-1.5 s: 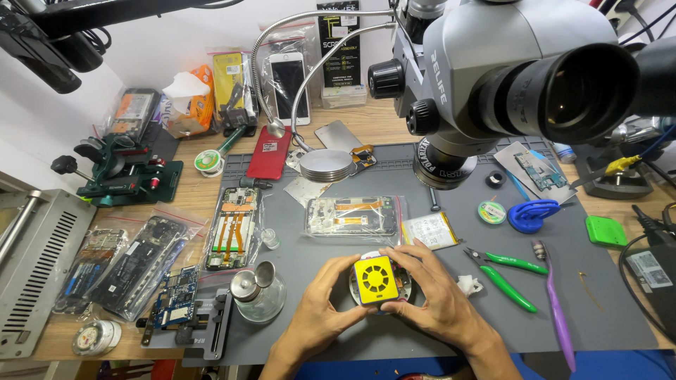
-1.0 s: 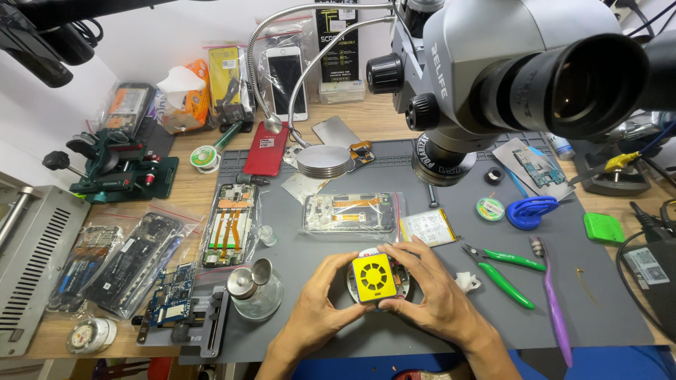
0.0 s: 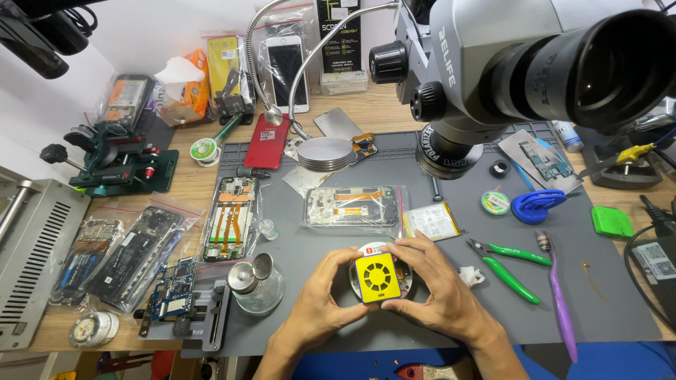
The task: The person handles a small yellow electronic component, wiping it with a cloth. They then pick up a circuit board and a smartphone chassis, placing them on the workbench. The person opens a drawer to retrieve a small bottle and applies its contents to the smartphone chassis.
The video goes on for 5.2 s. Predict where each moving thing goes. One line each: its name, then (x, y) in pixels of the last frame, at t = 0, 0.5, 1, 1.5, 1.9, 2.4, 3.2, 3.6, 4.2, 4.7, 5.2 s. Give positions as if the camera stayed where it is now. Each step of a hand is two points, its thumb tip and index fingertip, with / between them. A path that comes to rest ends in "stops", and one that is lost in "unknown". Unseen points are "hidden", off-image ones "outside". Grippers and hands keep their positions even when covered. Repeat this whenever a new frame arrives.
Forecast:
left hand: (373, 305)/(362, 256) (373, 308)/(362, 257) (375, 309)/(364, 252) (378, 313)/(364, 248) (379, 303)/(354, 239) (335, 268)/(339, 236) (336, 266)/(343, 239) (389, 320)/(367, 249) (327, 261)/(324, 241) (339, 256)/(306, 229) (292, 297)/(259, 304)
right hand: (383, 308)/(391, 246) (387, 305)/(391, 246) (408, 254)/(404, 247) (443, 277)/(441, 278) (421, 249)/(414, 240) (455, 266)/(413, 261) (460, 275)/(456, 257) (435, 270)/(423, 255) (415, 303)/(417, 306) (414, 325)/(434, 338) (375, 352)/(388, 351)

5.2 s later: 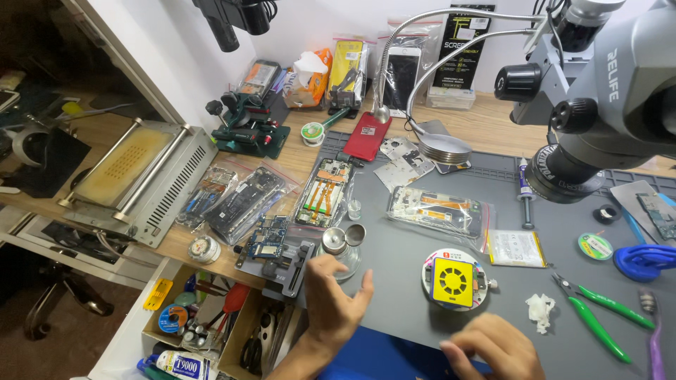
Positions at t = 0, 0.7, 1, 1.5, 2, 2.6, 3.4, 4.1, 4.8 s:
crumpled white wiping cloth: (541, 311) (541, 311) (541, 311) (541, 311) (541, 311) (370, 226) hidden hidden hidden
left hand: (369, 274)/(342, 268) (354, 263)/(315, 243) (355, 264)/(315, 243) (345, 271)/(317, 255) (345, 289)/(331, 281) (337, 279)/(324, 269) (340, 280)/(327, 269) (354, 267)/(313, 240) (340, 272)/(311, 242)
right hand: (444, 341)/(455, 347) (370, 232)/(373, 235) (385, 231)/(393, 234) (455, 375)/(452, 367) (540, 319)/(545, 290) (370, 231)/(370, 224) (385, 244)/(390, 251) (372, 237)/(369, 244) (370, 273)/(378, 281)

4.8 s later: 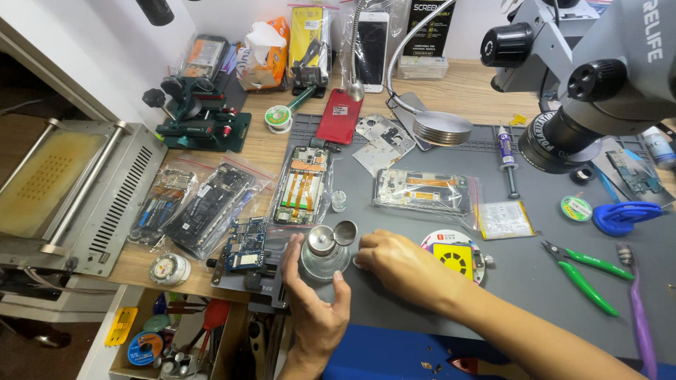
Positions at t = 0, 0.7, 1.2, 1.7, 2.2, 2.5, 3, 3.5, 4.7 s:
small yellow and blue cooling fan: (453, 262) (453, 262) (453, 262) (453, 262) (453, 262) (455, 268) (432, 257) (416, 259) (416, 257)
round white holder with circuit board: (453, 258) (453, 258) (453, 258) (453, 258) (453, 258) (458, 262) (438, 250) (424, 250) (423, 250)
crumpled white wiping cloth: hidden (355, 306) (545, 267) (530, 274) (515, 331) (502, 332) (483, 285) (486, 246) (454, 300)
left hand: (334, 274)/(297, 247) (318, 280)/(300, 258) (364, 307)/(363, 301) (374, 300)/(377, 289) (442, 310)/(416, 234) (457, 305)/(433, 219) (444, 291)/(413, 211) (429, 294)/(393, 210) (431, 292)/(398, 210)
right hand: (364, 267)/(373, 275) (357, 315)/(362, 318) (557, 281)/(542, 270) (540, 285)/(527, 275) (528, 341)/(514, 331) (518, 346)/(504, 333) (486, 296)/(479, 286) (494, 252)/(483, 246) (460, 303)/(453, 305)

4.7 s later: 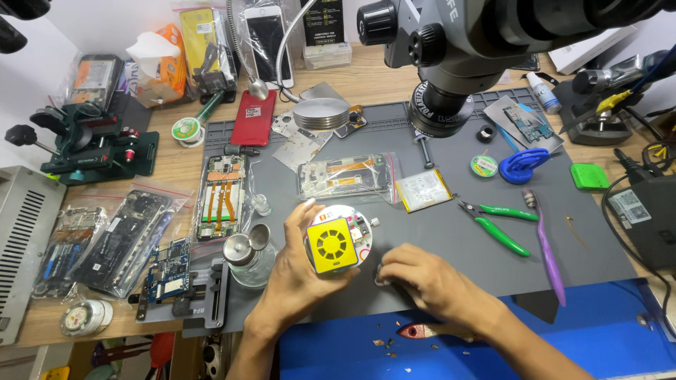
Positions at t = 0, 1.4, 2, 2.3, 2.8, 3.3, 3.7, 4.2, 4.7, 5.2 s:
small yellow and blue cooling fan: (332, 245) (322, 246) (322, 247) (323, 249) (317, 249) (321, 249) (322, 251) (330, 252) stops
crumpled white wiping cloth: (380, 277) (401, 267) (398, 325) (391, 254) (369, 298) (403, 270) (402, 274) (403, 281) (393, 279) (412, 235)
left hand: (357, 275)/(311, 202) (349, 276)/(298, 200) (350, 278)/(299, 199) (349, 279)/(299, 201) (344, 279)/(293, 202) (349, 281)/(297, 201) (350, 282)/(299, 200) (357, 284)/(308, 203) stops
right hand: (388, 278)/(383, 281) (419, 274)/(401, 270) (415, 327)/(398, 332) (392, 259)/(390, 247) (377, 291)/(367, 294) (413, 269)/(398, 262) (415, 273)/(397, 263) (415, 280)/(398, 272) (407, 280)/(390, 271) (417, 233)/(409, 228)

